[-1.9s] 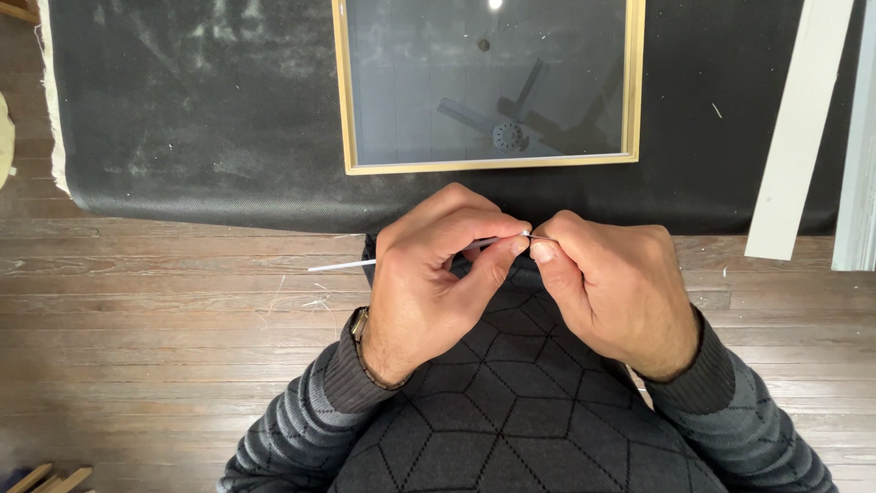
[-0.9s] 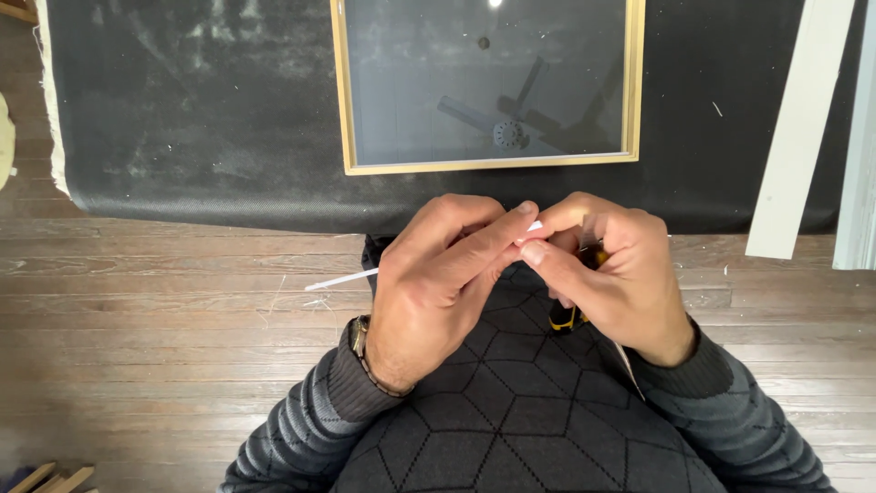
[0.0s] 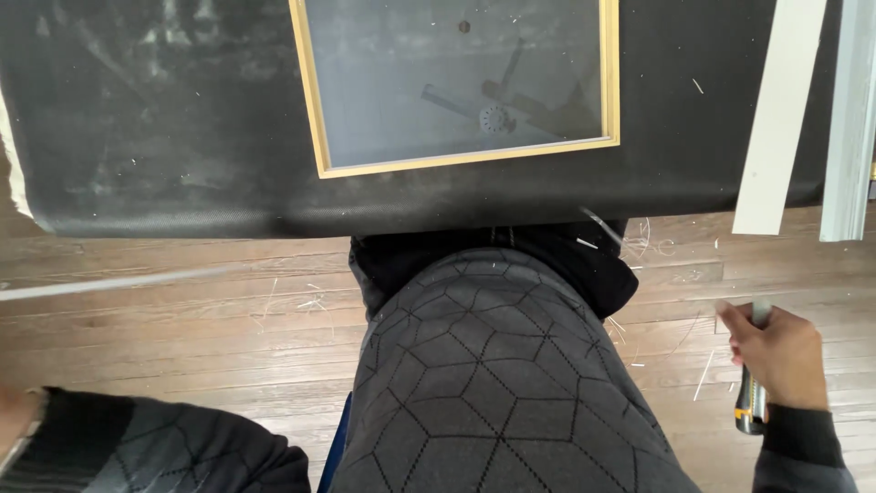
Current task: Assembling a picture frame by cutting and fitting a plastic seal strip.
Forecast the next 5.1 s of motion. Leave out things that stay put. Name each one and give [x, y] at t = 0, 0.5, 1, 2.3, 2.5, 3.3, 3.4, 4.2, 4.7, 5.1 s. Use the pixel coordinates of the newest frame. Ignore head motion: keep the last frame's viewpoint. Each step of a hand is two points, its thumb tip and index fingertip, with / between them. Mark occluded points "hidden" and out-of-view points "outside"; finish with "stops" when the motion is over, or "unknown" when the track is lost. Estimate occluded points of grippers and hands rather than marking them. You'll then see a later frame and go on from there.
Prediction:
thin white plastic seal strip: [55, 289] [448, 263] [460, 241] [460, 232] [465, 231] [429, 249] [418, 251] [346, 245] stops
black and orange utility knife: [753, 377] [640, 307] [636, 277] [640, 283] [624, 284] [587, 267] [588, 260] [549, 289] [553, 292] [552, 297]
left hand: [21, 206]/[38, 201] [524, 246]/[537, 225] [458, 255]/[447, 245] [264, 250]/[265, 246] [224, 253]/[221, 261] [531, 249]/[538, 207] [524, 255]/[534, 212] [487, 291]/[477, 266] [491, 296]/[480, 274] [491, 299]/[482, 280]
right hand: [718, 307]/[723, 322] [608, 256]/[606, 246] [605, 214]/[609, 217] [636, 199]/[631, 214] [616, 204]/[612, 219] [606, 237]/[561, 219] [603, 229]/[565, 218] [495, 259]/[515, 247] [495, 262]/[508, 248] [493, 272]/[513, 252]

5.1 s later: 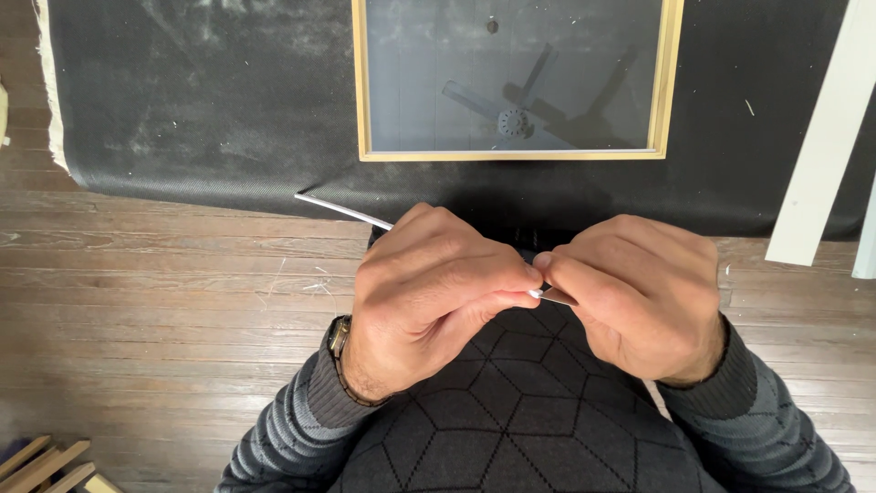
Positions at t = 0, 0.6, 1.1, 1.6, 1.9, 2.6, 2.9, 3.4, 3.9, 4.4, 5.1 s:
thin white plastic seal strip: [397, 230] [394, 229] [392, 229] [437, 275] [454, 256] [453, 257] [453, 257] [458, 260] [465, 266] [469, 271] [471, 275]
black and orange utility knife: [589, 305] [590, 308] [588, 308] [557, 277] [575, 270] [571, 267] [571, 268] [573, 272] [576, 286] [574, 295] [600, 302]
left hand: [532, 301]/[527, 281] [536, 304]/[530, 284] [539, 308]/[535, 286] [498, 250]/[499, 238] [489, 237]/[495, 226] [492, 235]/[499, 227] [493, 236]/[499, 228] [497, 240]/[503, 234] [503, 252]/[509, 245] [509, 259]/[515, 253] [523, 262]/[525, 252]
right hand: [529, 276]/[555, 258] [528, 278]/[554, 261] [524, 280]/[552, 263] [569, 284]/[545, 257] [580, 284]/[592, 238] [589, 288]/[587, 238] [588, 291]/[586, 241] [590, 297]/[587, 244] [590, 313]/[587, 260] [585, 320]/[588, 270] [594, 319]/[608, 285]

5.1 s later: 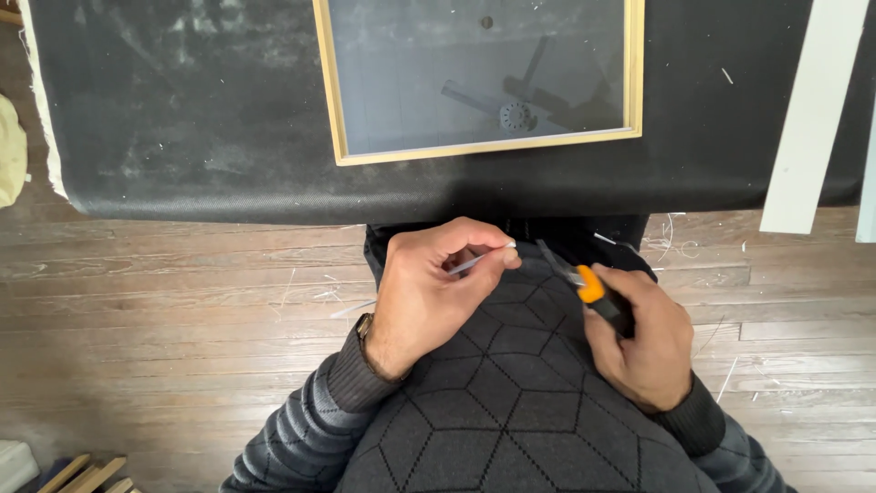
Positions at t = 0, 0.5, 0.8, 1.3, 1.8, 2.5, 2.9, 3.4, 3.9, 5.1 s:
thin white plastic seal strip: [454, 271] [461, 270] [461, 271] [461, 272] [464, 269] [461, 275] [466, 275] [474, 280] [481, 236] [396, 220]
black and orange utility knife: [593, 289] [580, 291] [579, 288] [579, 289] [583, 290] [580, 288] [578, 287] [592, 282] [577, 264] [674, 191]
left hand: [506, 254]/[506, 244] [517, 252]/[517, 239] [519, 253]/[518, 240] [522, 253]/[519, 240] [517, 250]/[520, 241] [525, 255]/[522, 241] [527, 259]/[524, 249] [533, 266]/[535, 258] [462, 185]/[468, 166] [122, 225]/[147, 245]
right hand: [589, 306]/[598, 271] [579, 304]/[583, 263] [579, 304]/[581, 262] [576, 304]/[581, 259] [577, 306]/[580, 260] [577, 307]/[581, 259] [576, 306]/[580, 257] [580, 301]/[591, 262] [542, 288]/[546, 252] [601, 222]/[625, 204]

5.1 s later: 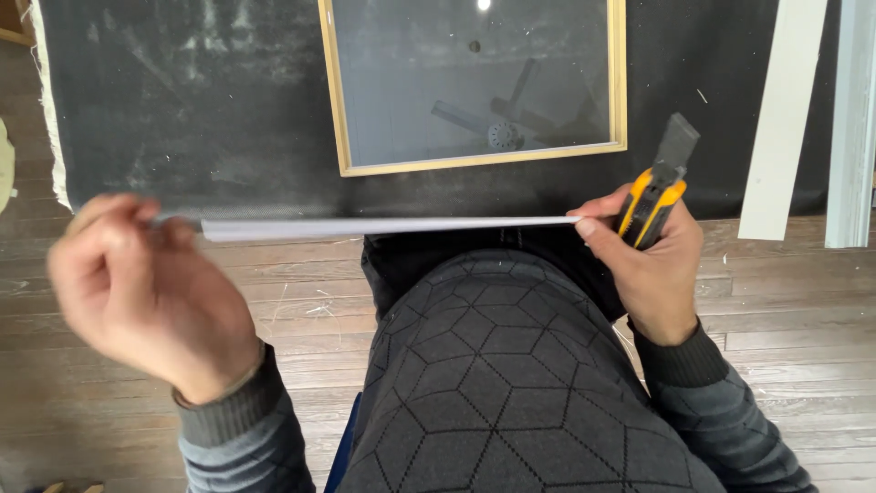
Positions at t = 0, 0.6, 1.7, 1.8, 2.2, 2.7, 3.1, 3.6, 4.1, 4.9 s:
thin white plastic seal strip: [390, 225] [373, 263] [412, 244] [411, 245] [408, 245] [404, 245] [399, 244] [388, 245] [394, 253] [453, 257]
black and orange utility knife: [654, 192] [604, 212] [570, 287] [569, 287] [567, 288] [565, 287] [564, 285] [564, 285] [560, 275] [554, 261]
left hand: [121, 228]/[146, 247] [497, 261]/[514, 228] [514, 275]/[514, 258] [514, 276]/[513, 259] [513, 279]/[514, 262] [509, 279]/[511, 262] [510, 278]/[512, 261] [511, 280]/[511, 264] [510, 279]/[510, 260] [488, 244]/[492, 239]
right hand: [587, 223]/[609, 206] [565, 247]/[585, 196] [529, 267]/[545, 255] [530, 266]/[543, 255] [530, 267]/[542, 258] [523, 270]/[540, 257] [525, 268]/[538, 256] [520, 271]/[537, 256] [535, 271]/[546, 265] [562, 280]/[557, 229]

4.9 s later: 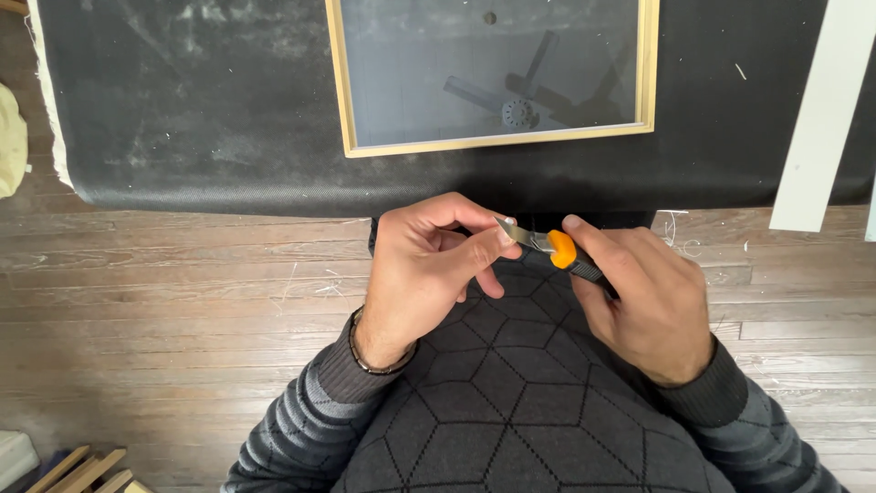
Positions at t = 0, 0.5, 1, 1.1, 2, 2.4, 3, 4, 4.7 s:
thin white plastic seal strip: [463, 246] [458, 247] [459, 249] [460, 250] [472, 245] [477, 243] [408, 257] [389, 198] [479, 4]
black and orange utility knife: [568, 253] [569, 253] [569, 255] [569, 256] [566, 262] [576, 273] [740, 137] [669, 256] [669, 256]
left hand: [499, 234]/[503, 229] [500, 231]/[505, 227] [501, 233]/[507, 227] [501, 234]/[507, 228] [507, 243]/[511, 236] [511, 244]/[518, 230] [545, 263]/[534, 247] [239, 170]/[259, 174] outside
right hand: [575, 272]/[572, 219] [581, 280]/[572, 221] [581, 283]/[572, 224] [581, 284]/[572, 226] [576, 286]/[571, 231] [593, 288]/[586, 248] [722, 171]/[769, 140] [489, 288]/[488, 238] [618, 41]/[624, 33]

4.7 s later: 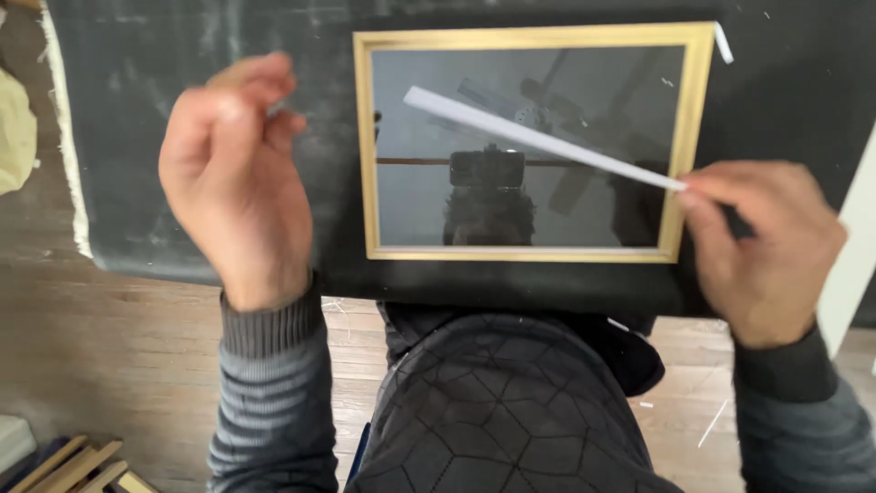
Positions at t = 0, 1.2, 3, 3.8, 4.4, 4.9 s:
thin white plastic seal strip: [545, 141] [538, 54] [766, 35] stops
left hand: [232, 99]/[249, 107] [371, 51]/[380, 39] [672, 194]/[707, 194] outside outside outside
right hand: [684, 194]/[692, 192] [716, 96]/[726, 60] [823, 431]/[798, 426] [637, 269]/[635, 265] [665, 131]/[659, 123] unknown

